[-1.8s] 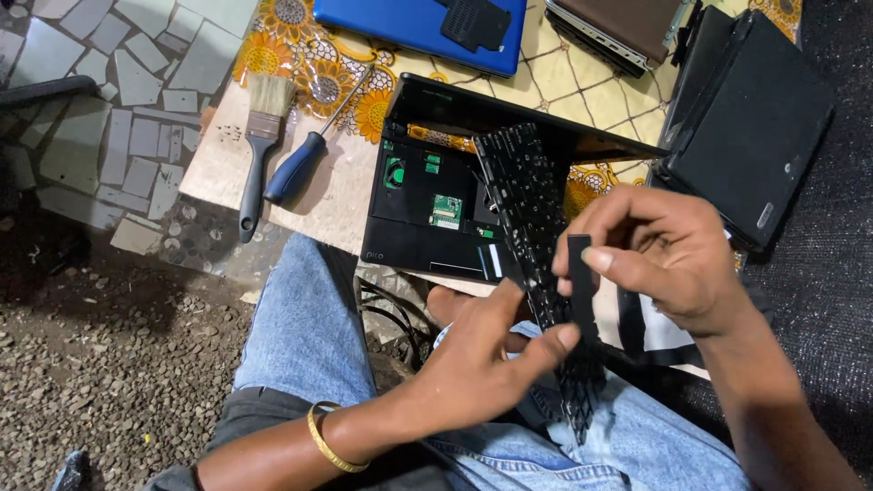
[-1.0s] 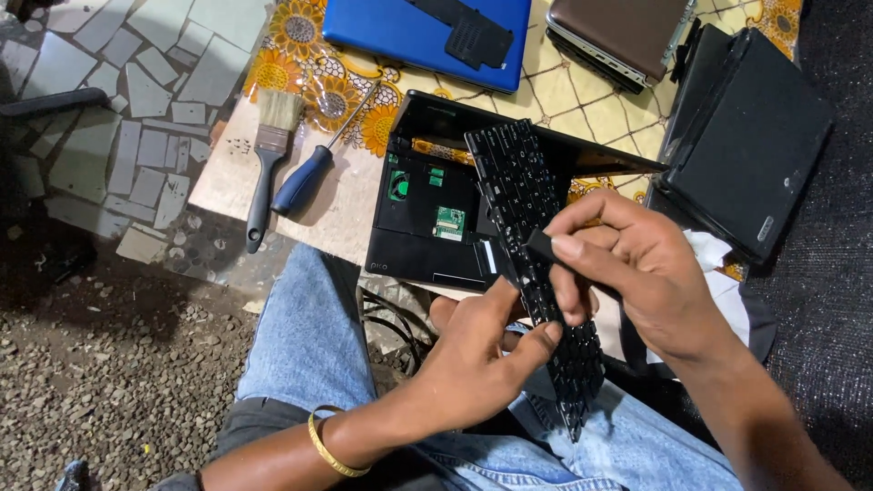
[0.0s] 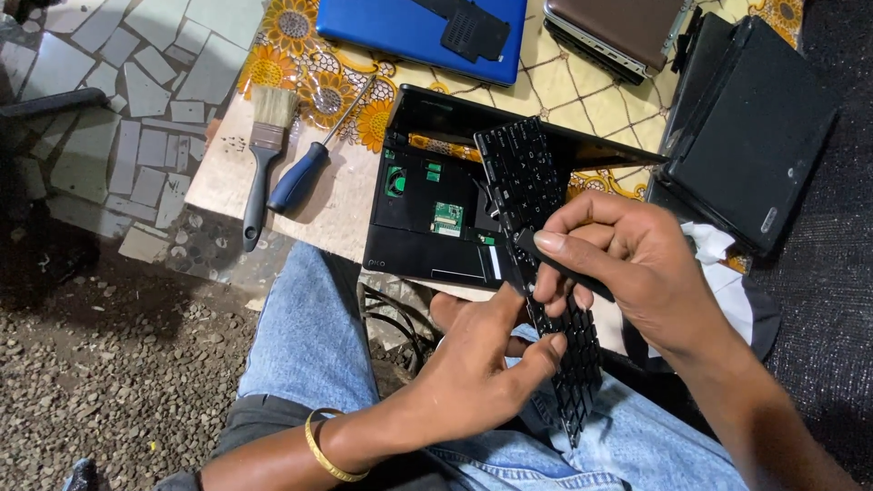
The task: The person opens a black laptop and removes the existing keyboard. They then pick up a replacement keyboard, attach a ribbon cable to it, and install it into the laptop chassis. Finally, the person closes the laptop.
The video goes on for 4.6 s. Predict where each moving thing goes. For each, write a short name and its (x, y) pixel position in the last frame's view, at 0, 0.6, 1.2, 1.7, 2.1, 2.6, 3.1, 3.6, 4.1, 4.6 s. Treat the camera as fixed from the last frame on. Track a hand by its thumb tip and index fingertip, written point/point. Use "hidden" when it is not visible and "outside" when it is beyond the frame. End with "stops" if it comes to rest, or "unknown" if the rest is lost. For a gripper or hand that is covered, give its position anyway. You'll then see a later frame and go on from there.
black laptop keyboard: (542, 276) (548, 290) (546, 286) (544, 286) (536, 279) (535, 278) (528, 276) (526, 272) (523, 269) (519, 266)
black spacebar key: (567, 267) (544, 282) (536, 276) (531, 272) (525, 272) (523, 270) (517, 267) (515, 263) (513, 254) (508, 252)
left hand: (560, 336)/(553, 317) (547, 357)/(548, 323) (534, 354)/(559, 302) (530, 351)/(563, 292) (540, 339)/(553, 297) (539, 337)/(553, 290) (532, 336)/(535, 306) (527, 329)/(539, 293) (528, 325)/(538, 287) (525, 323)/(536, 282)
right hand: (541, 241)/(543, 253) (533, 242)/(524, 250) (530, 235)/(527, 241) (525, 232)/(522, 234) (530, 246)/(528, 244) (530, 300)/(535, 282) (525, 281)/(524, 274) (529, 286)/(525, 272) (526, 280)/(523, 262) (520, 277)/(518, 261)

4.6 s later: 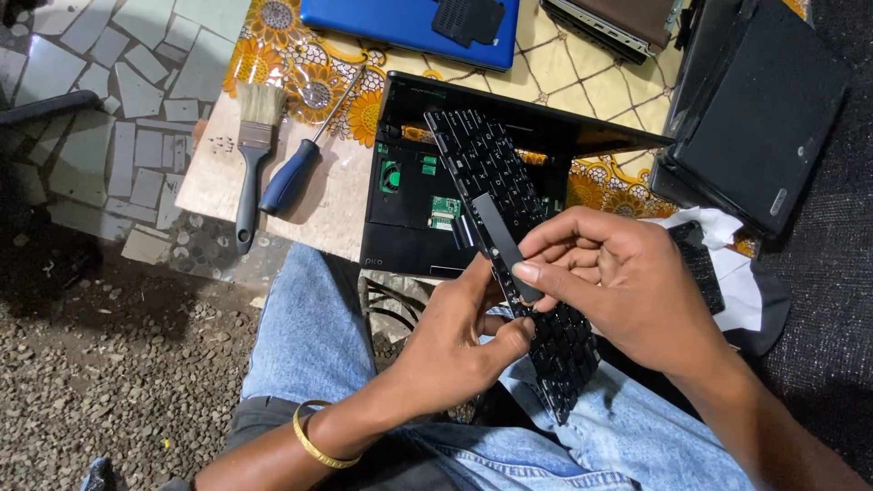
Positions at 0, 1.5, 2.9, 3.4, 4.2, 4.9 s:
black laptop keyboard: (518, 262) (520, 259) (531, 275) (533, 281) (542, 286) (541, 287)
black spacebar key: (506, 248) (510, 253) (515, 267) (519, 274) stops
left hand: (526, 321)/(536, 278) (534, 321)/(542, 265) (538, 340)/(548, 295) (538, 349)/(549, 303) stops
right hand: (519, 274)/(517, 257) (523, 270)/(509, 246) (525, 267)/(519, 268) (527, 270)/(525, 275) (536, 264)/(534, 275) (527, 269)/(527, 278)

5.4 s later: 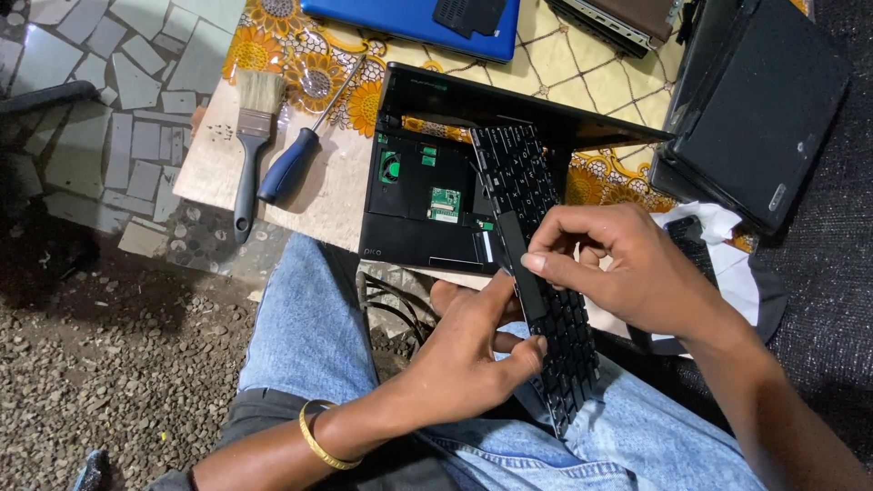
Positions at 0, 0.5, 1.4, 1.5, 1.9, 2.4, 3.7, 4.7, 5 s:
black laptop keyboard: (540, 276) (543, 269) (549, 255) (550, 254) (559, 249) (514, 260) (486, 242) (466, 186) (472, 184)
black spacebar key: (522, 265) (516, 256) (503, 240) (502, 241) (504, 237) (474, 272) (461, 272) (467, 215) (467, 215)
left hand: (539, 339)/(547, 314) (528, 292)/(514, 314) (508, 270)/(470, 311) (506, 267)/(531, 259) (506, 270)/(497, 290) (512, 302)/(504, 299) (396, 234)/(391, 208) (388, 180)/(378, 162) (394, 177)/(375, 156)
right hand: (527, 261)/(533, 275) (525, 261)/(529, 275) (509, 224)/(604, 179) (522, 214)/(605, 180) (526, 216)/(622, 178) (476, 264)/(504, 174) (460, 274)/(463, 196) (555, 214)/(559, 213) (559, 212)/(564, 212)

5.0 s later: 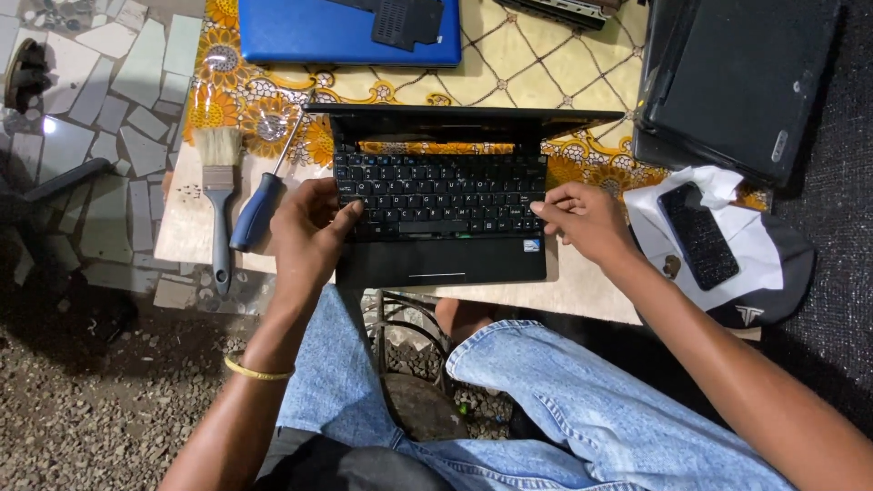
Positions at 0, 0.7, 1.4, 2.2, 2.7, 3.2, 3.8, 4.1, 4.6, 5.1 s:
left hand: (359, 205)/(338, 187) (358, 215)/(332, 166) (362, 216)/(339, 161) (353, 220)/(331, 164) (353, 220)/(340, 164) (420, 231)/(425, 191) (457, 241)/(441, 185) (442, 310)/(442, 236) (434, 301)/(440, 241) (442, 248)/(432, 193)
right hand: (536, 208)/(544, 206) (543, 220)/(572, 166) (552, 219)/(579, 164) (547, 211)/(574, 153) (530, 220)/(560, 178) (526, 225)/(542, 192) (454, 265)/(464, 198) (452, 319)/(463, 199) (460, 328)/(463, 209) (456, 346)/(459, 232)

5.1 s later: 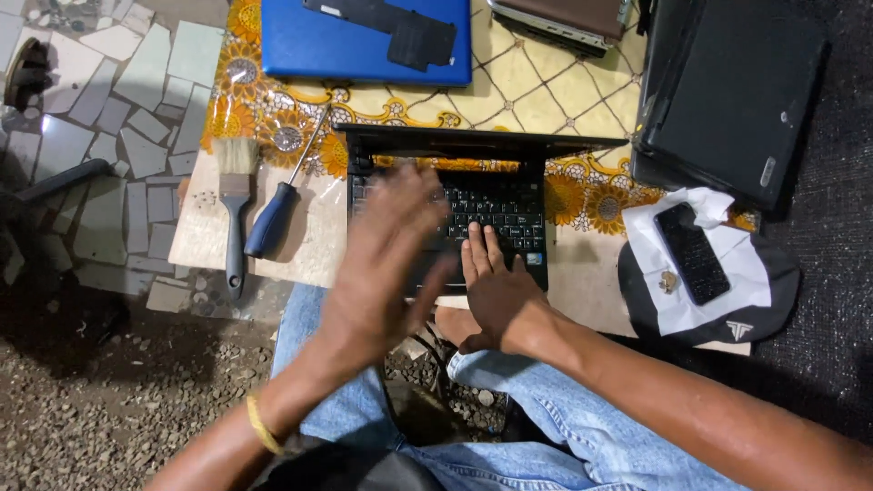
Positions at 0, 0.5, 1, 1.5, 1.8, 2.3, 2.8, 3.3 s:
black Axioo laptop: (450, 215) (452, 226) (451, 231) (449, 231) (451, 230) (457, 206) (468, 101) (437, 207)
left hand: (456, 257)/(450, 206) (422, 189)/(427, 180) (399, 291)/(412, 274) (398, 297)/(415, 265) (402, 301)/(412, 260) (431, 258)/(449, 221) (392, 202)/(387, 163) (415, 245)/(419, 233)
right hand: (460, 353)/(465, 243) (447, 330)/(469, 240) (438, 366)/(449, 349) (505, 249)/(546, 237) (509, 237)/(527, 258) (524, 191)/(529, 225) (648, 88)/(589, 150) (488, 187)/(496, 186)

